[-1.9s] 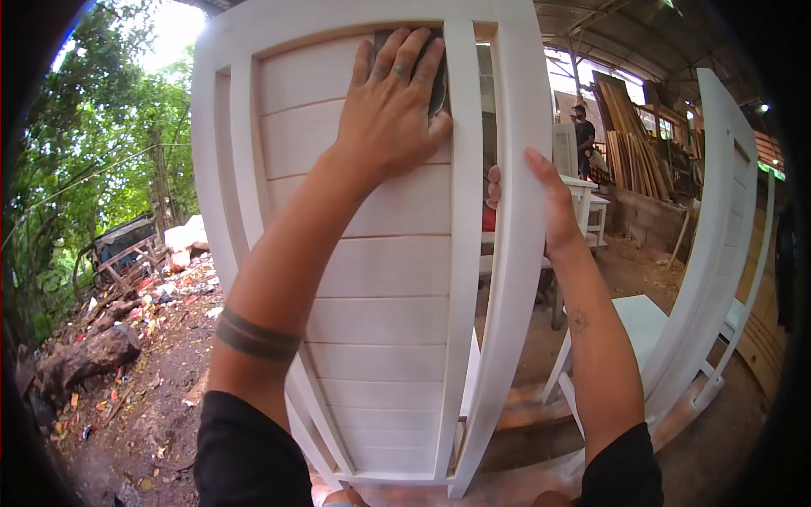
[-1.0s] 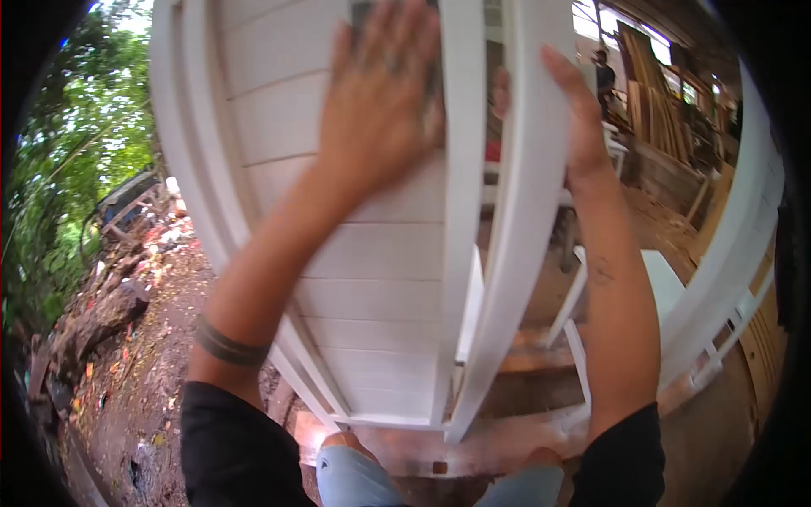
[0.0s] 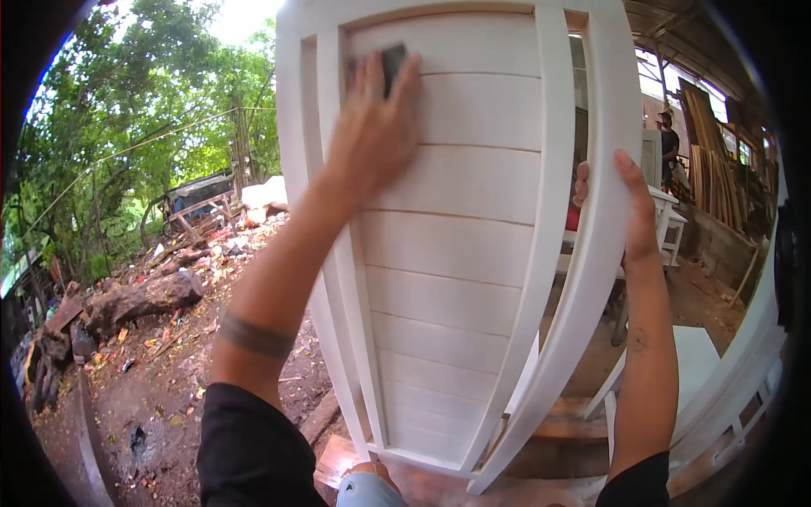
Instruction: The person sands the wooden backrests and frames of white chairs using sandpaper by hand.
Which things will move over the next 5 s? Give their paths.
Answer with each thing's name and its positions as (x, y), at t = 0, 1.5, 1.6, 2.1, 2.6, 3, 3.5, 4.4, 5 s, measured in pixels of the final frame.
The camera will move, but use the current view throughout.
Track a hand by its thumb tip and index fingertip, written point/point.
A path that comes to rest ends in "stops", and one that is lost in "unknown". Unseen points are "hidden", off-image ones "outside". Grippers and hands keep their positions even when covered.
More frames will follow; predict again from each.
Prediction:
dark gray sandpaper: (379, 82) (396, 290) (384, 235) (405, 315) (359, 291) (297, 258) (389, 305) (390, 256) (423, 297)
left hand: (406, 118)/(410, 58) (400, 310)/(425, 282) (401, 266)/(414, 227) (420, 341)/(419, 308) (427, 478)/(435, 454) (327, 291)/(301, 241) (421, 322)/(409, 283) (422, 297)/(401, 253) (441, 327)/(437, 282)
right hand: (626, 146)/(586, 170) (621, 149)/(589, 155) (620, 148)/(588, 152) (622, 156)/(636, 149) (338, 343)/(359, 300) (402, 423)/(394, 398) (613, 269)/(573, 263) (613, 268)/(571, 262) (612, 270)/(569, 271)

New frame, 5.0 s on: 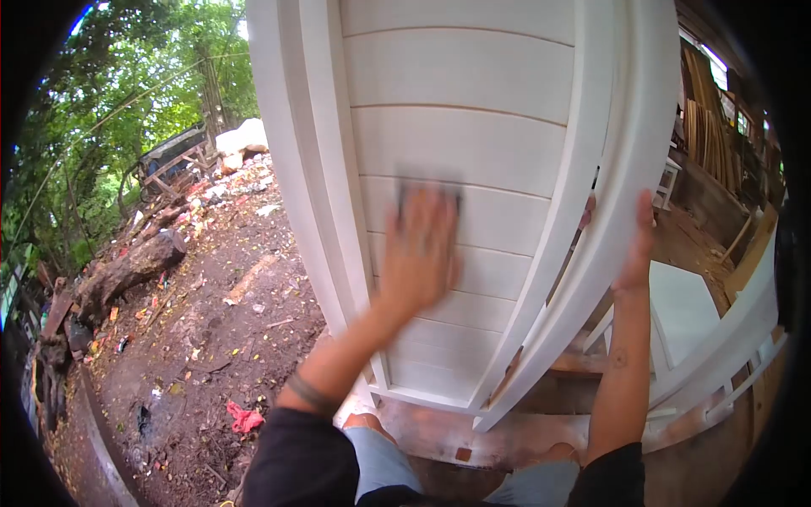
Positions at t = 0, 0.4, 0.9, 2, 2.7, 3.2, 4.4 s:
dark gray sandpaper: (428, 213) (402, 56) (484, 54) (527, 122) outside outside outside
left hand: (450, 249)/(445, 195) (474, 107)/(444, 38) (516, 112)/(524, 45) (542, 188)/(560, 118) (569, 22)/outside outside outside

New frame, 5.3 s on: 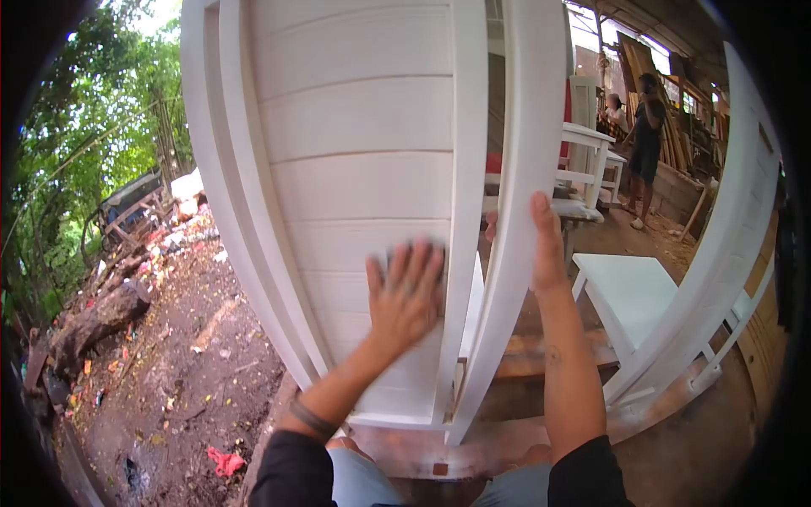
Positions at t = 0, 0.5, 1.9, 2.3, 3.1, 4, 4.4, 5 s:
dark gray sandpaper: (413, 266) (418, 351) hidden (394, 321) (384, 136) (316, 39) (291, 4) outside
left hand: (433, 285)/(433, 248) (434, 352)/(439, 333) (386, 181)/(377, 133) (411, 328)/(412, 298) (408, 174)/(412, 113) (354, 67)/(330, 14) outside (330, 15)/outside
right hand: (543, 191)/(502, 205) (547, 189)/(500, 198) (548, 187)/(502, 187) (547, 189)/(500, 196) (542, 191)/(500, 206) (543, 190)/(504, 208) stops

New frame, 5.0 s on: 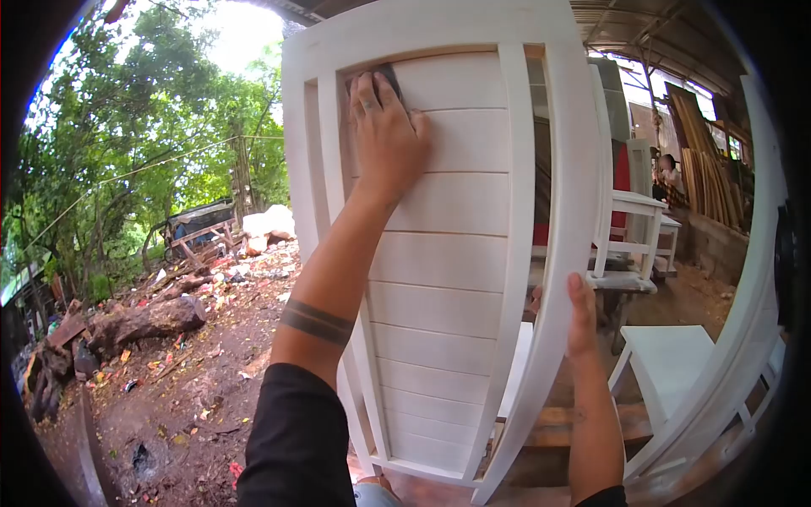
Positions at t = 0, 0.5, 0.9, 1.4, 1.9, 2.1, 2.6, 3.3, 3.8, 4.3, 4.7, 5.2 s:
dark gray sandpaper: (379, 95) (445, 91) (427, 93) (384, 125) (446, 147) (419, 149) (417, 152) (377, 202) (476, 204) (376, 210) (382, 249) (381, 257)
left hand: (412, 114)/(384, 77) (465, 117)/(463, 82) (449, 110)/(435, 75) (433, 146)/(410, 110) (461, 185)/(458, 141) (459, 157)/(443, 121) (443, 169)/(430, 127) (449, 231)/(413, 181) (499, 248)/(472, 187) (435, 244)/(410, 197) (443, 292)/(416, 246) (411, 279)/(388, 245)

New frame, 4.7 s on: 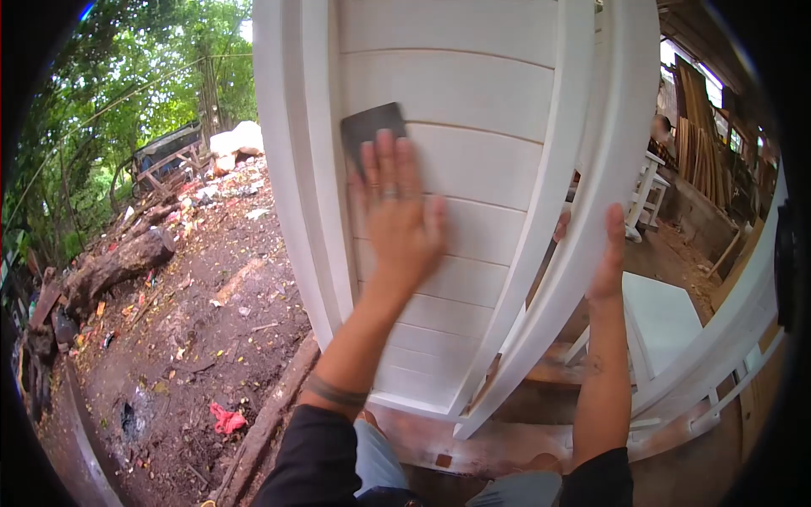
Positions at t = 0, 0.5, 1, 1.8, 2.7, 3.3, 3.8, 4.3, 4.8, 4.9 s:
dark gray sandpaper: (376, 143) (374, 154) (426, 156) (489, 219) (455, 209) (385, 238) (423, 300) (418, 320) stops
left hand: (456, 203)/(424, 141) (412, 185)/(387, 137) (481, 201)/(453, 141) (507, 279)/(492, 218) (460, 252)/(436, 201) (434, 280)/(401, 242) (450, 337)/(433, 305) (445, 355)/(428, 324) (444, 353)/(429, 323) unknown
right hand: (619, 205)/(573, 207) (619, 204)/(575, 203) (623, 205)/(572, 208) (621, 205)/(572, 205) (622, 204)/(575, 203) (625, 202)/(575, 197) (462, 255)/(486, 199) (406, 241)/(434, 177) (358, 196)/(352, 137) (370, 239)/(359, 185)

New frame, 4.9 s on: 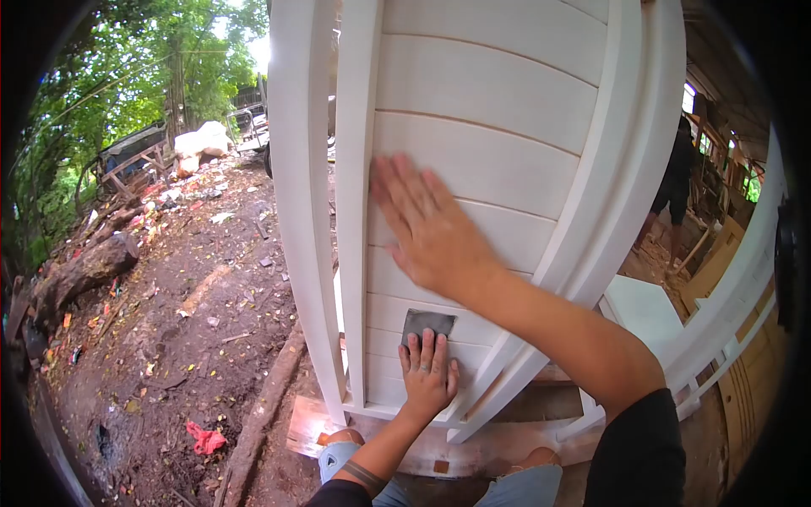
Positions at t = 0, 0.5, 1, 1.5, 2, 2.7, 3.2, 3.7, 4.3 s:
dark gray sandpaper: (427, 330) (427, 330) (423, 333) (407, 331) (400, 263) (395, 261) (489, 280) (421, 256) (397, 311)
right hand: (389, 248)/(380, 186) (387, 109)/(395, 33) (400, 195)/(406, 117) (430, 323)/(409, 278) (613, 267)/(567, 261) (604, 268)/(562, 270) (616, 264)/(565, 267) (619, 266)/(570, 268) (619, 267)/(573, 269)

